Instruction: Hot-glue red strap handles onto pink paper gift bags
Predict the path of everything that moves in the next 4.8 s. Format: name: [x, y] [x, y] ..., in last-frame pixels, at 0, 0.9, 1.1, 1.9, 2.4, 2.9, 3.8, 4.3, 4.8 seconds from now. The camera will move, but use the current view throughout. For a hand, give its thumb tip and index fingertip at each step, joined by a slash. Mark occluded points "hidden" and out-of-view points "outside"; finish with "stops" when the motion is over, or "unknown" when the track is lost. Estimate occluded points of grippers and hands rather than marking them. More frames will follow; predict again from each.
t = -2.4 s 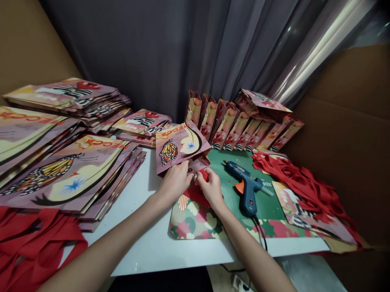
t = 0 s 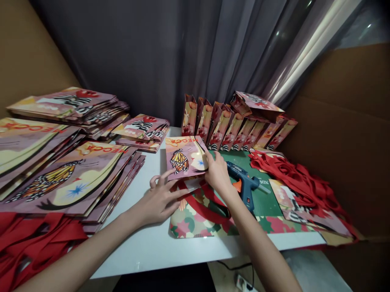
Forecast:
red strap handle: [204, 210] [197, 220] [197, 220] [204, 229] stops
blue hot glue gun: [246, 183] [246, 183] [246, 183] [261, 179] [264, 200] [213, 185] [205, 184] [215, 184] [222, 182]
left hand: [177, 199]/[191, 192] [177, 200]/[191, 193] [177, 201]/[190, 194] [175, 202]/[190, 193] [175, 203]/[191, 193] [169, 207]/[188, 196] stops
right hand: [212, 169]/[206, 157] [200, 206]/[197, 193] [199, 205]/[197, 192] [252, 191]/[251, 190] [247, 221]/[250, 221] [218, 200]/[216, 194] [217, 198]/[211, 191] [224, 196]/[225, 193] [232, 194]/[233, 193]

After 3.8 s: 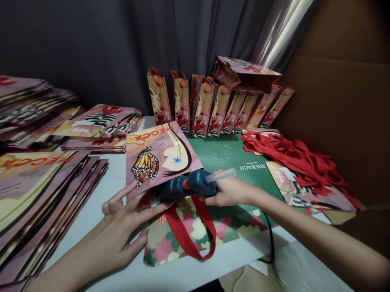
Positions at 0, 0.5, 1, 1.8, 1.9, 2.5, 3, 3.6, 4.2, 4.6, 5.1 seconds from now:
blue hot glue gun: [189, 185] [202, 182] [208, 180] [205, 186] [207, 185] [212, 188] [190, 189] [199, 188] [206, 184] [213, 180] [209, 184]
left hand: [144, 226]/[167, 204] [142, 226]/[171, 204] [143, 228]/[173, 205] [142, 232]/[172, 205] [142, 232]/[173, 205] [137, 234]/[173, 210] [139, 230]/[168, 212] [139, 231]/[171, 212] [140, 234]/[174, 212] [141, 234]/[173, 211] [142, 231]/[176, 209]
right hand: [205, 201]/[197, 193] [214, 197]/[215, 193] [224, 194]/[225, 193] [232, 191]/[228, 193] [233, 192]/[229, 194] [228, 209]/[228, 206] [209, 208]/[206, 199] [217, 206]/[214, 196] [226, 203]/[228, 194] [232, 199]/[236, 192] [232, 200]/[233, 201]

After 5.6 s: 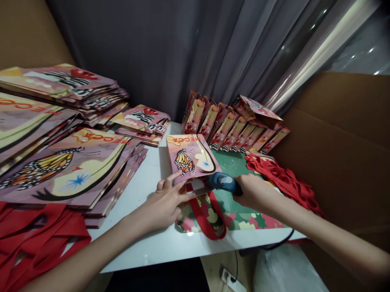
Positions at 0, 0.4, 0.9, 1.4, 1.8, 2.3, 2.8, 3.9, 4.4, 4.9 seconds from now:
pink butterfly paper gift bag: [191, 157] [193, 158] [193, 159] [193, 159] [194, 158] [194, 158] [198, 162] [196, 160] stops
blue hot glue gun: [224, 182] [244, 186] [227, 185] [232, 181] [269, 191] [250, 193] [259, 189] [262, 193] stops
left hand: [173, 207]/[199, 195] [175, 207]/[200, 196] [172, 208]/[199, 198] [172, 207]/[199, 196] [174, 205]/[199, 194] [175, 202]/[201, 193] [176, 205]/[202, 197] [176, 200]/[198, 192] stops
right hand: [242, 196]/[239, 196] [249, 202]/[254, 202] [233, 202]/[238, 199] [241, 199]/[245, 193] [261, 210]/[267, 210] [245, 208]/[252, 210] [258, 208]/[264, 204] [258, 200]/[264, 207] [226, 194]/[221, 187] [220, 191]/[217, 184]

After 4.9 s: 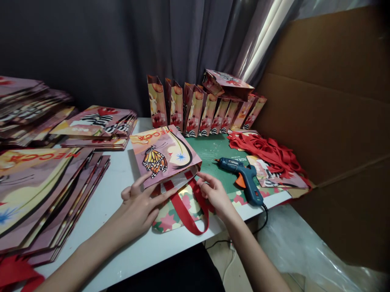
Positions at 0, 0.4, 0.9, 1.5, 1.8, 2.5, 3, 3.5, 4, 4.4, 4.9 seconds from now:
right hand: [197, 182]/[195, 174] [196, 183]/[195, 175] [229, 187]/[220, 179] [233, 192]/[228, 189] [236, 193]/[226, 185] [235, 189]/[233, 188] [210, 177]/[211, 180] [198, 172]/[196, 174] [198, 176]/[193, 176] [203, 179]/[196, 176] [201, 176]/[198, 178]

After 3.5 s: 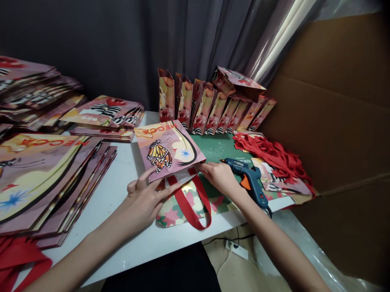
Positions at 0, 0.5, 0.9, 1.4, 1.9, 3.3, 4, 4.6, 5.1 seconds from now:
red strap handle: [193, 217] [193, 217] [193, 217] [193, 217] [193, 217] [193, 217] [193, 217] [201, 208] [209, 210]
left hand: [156, 196]/[181, 183] [156, 198]/[179, 185] [156, 198]/[177, 185] [156, 196]/[179, 184] [156, 197]/[178, 184] [155, 193]/[175, 183] [164, 184]/[168, 170] [179, 190]/[188, 183] [197, 189]/[203, 184]
right hand: [203, 170]/[201, 172] [202, 173]/[198, 174] [208, 177]/[201, 174] [206, 174]/[203, 176] [200, 174]/[201, 176] [241, 190]/[234, 180] [237, 189]/[236, 188] [239, 176]/[238, 181] [238, 168]/[246, 180]

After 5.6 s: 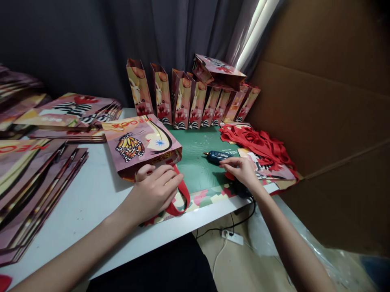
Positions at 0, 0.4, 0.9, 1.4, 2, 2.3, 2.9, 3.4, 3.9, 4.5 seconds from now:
red strap handle: [177, 206] [174, 206] [169, 205] [168, 205] [168, 206] [168, 207] [168, 207] [158, 204] [157, 203] [167, 211]
left hand: [175, 182]/[183, 179] [173, 185]/[180, 181] [168, 184]/[176, 182] [167, 185]/[175, 183] [156, 177]/[163, 170] [158, 175]/[164, 171] [155, 173]/[162, 169] [148, 164]/[155, 163] [147, 163]/[154, 161] [155, 178]/[162, 176]
right hand: [222, 165]/[220, 165] [217, 153]/[220, 155] [208, 135]/[206, 139] [203, 133]/[207, 142] [185, 162]/[186, 159] [176, 162]/[177, 161] [182, 157]/[178, 159] [173, 160]/[175, 161] [175, 156]/[175, 160] [178, 167]/[178, 167]

